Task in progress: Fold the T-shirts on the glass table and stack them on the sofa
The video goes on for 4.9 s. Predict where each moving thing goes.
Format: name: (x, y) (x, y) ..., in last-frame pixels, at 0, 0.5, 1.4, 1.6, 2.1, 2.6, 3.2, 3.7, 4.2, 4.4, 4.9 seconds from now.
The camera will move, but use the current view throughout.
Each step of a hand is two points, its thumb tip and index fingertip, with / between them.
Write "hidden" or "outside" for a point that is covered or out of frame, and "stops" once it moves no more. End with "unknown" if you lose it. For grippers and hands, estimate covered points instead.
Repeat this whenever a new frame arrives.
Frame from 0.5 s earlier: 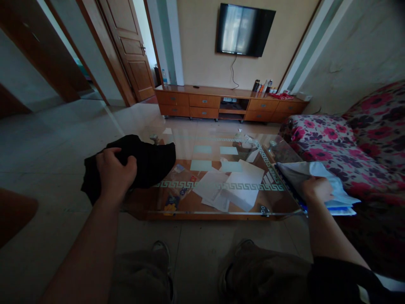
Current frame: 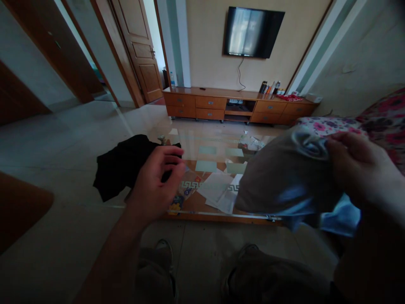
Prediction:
grey T-shirt: (318, 194) (302, 225) hidden hidden (124, 149) stops
blue printed T-shirt: (357, 218) (357, 218) (357, 218) (357, 218) (357, 218) (324, 189) (324, 187) (325, 186) (323, 171) (287, 170) (259, 261)
left hand: (184, 167)/(184, 154) (237, 230)/(232, 220) unknown

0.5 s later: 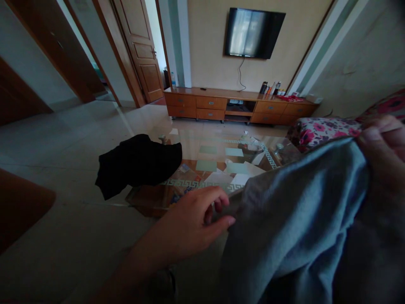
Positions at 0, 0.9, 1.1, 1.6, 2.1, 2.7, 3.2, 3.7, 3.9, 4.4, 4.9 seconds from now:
grey T-shirt: (294, 220) hidden hidden (127, 147) stops
blue printed T-shirt: (350, 216) (350, 216) (350, 216) (350, 216) (319, 188) (320, 186) (321, 186) (318, 170) (282, 169) (251, 249) (180, 185)
right hand: (343, 136)/(348, 138) (294, 144)/(285, 142) (288, 152)/(288, 152) (308, 193)/(309, 194) (309, 193)/(315, 192) (312, 189)/(316, 189) (306, 189)/(317, 187) (341, 149)/(346, 145) (323, 142)/(323, 144) (260, 165)/(260, 169) (293, 147)/(291, 148)

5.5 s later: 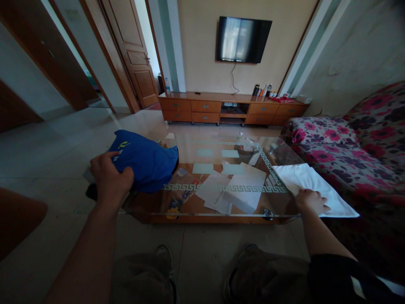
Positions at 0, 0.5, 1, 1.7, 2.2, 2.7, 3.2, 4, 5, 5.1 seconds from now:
white T-shirt with black print: (313, 186) (309, 180) (244, 200) (226, 207) (214, 210) (212, 204) (234, 205) (230, 218) (214, 212) (211, 213)
left hand: (129, 169)/(117, 153) (147, 167)/(143, 152) (219, 244)/(225, 197) (229, 220)/(231, 204) (208, 181)/(207, 178) (205, 178)/(203, 178) (209, 191)/(204, 175) (232, 218)/(231, 204) (213, 196)/(214, 186) (207, 192)/(207, 182)
right hand: (301, 190)/(296, 191) (302, 167)/(303, 168) (262, 153)/(259, 162) (238, 161)/(234, 163) (226, 200)/(234, 182) (233, 187)/(229, 194) (250, 174)/(245, 178) (236, 187)/(233, 186) (240, 182)/(241, 188) (238, 197)/(237, 194)

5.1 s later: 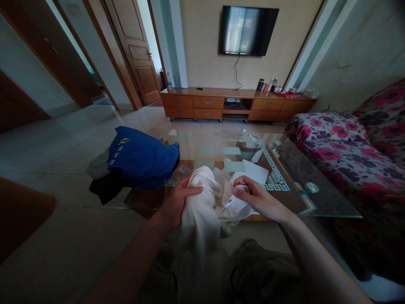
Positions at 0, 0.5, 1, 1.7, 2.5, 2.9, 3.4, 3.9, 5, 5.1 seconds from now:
white T-shirt with black print: (208, 211) (213, 207) (230, 213) (234, 207) (218, 209) (213, 208) (203, 209) (210, 209) (217, 209) (217, 209)
left hand: (204, 189)/(205, 180) (187, 184)/(185, 176) (220, 215)/(213, 185) (217, 218)/(214, 214) (185, 185)/(183, 169) (172, 182)/(172, 185) (141, 158)/(144, 161) (163, 186)/(158, 184) (164, 174)/(164, 167) (164, 172)/(164, 166)
right hand: (236, 195)/(236, 191) (248, 196)/(251, 197) (239, 204)/(234, 201) (252, 197)/(245, 184) (254, 180)/(252, 172) (264, 169)/(261, 167) (259, 212)/(256, 200) (260, 177)/(258, 174) (276, 174)/(278, 157) (277, 175)/(280, 155)

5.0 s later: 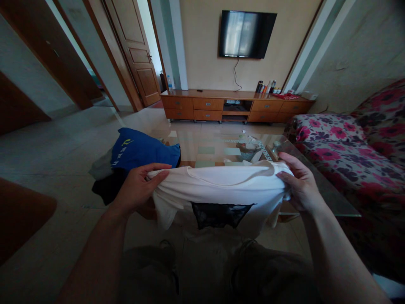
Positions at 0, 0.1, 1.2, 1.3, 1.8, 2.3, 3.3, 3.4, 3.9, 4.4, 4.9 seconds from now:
white T-shirt with black print: (220, 207) (220, 207) (213, 208) (213, 208) (209, 207) (212, 208) (212, 208) (212, 208) (209, 210) (232, 223) (248, 249)
left hand: (168, 173)/(168, 167) (168, 172)/(168, 166) (160, 165)/(160, 161) (158, 164)/(158, 160) (157, 163)/(156, 159) (158, 165)/(156, 163) (157, 164)/(157, 163) (157, 164)/(156, 163) (158, 164)/(157, 165) (149, 172)/(155, 179) (80, 150)/(88, 146)
right hand: (277, 173)/(279, 156) (278, 174)/(280, 154) (268, 172)/(269, 174) (269, 172)/(269, 172) (264, 179)/(261, 174) (266, 175)/(266, 172) (271, 171)/(272, 173) (270, 171)/(271, 176) (266, 180)/(268, 182) (330, 168)/(314, 164) outside

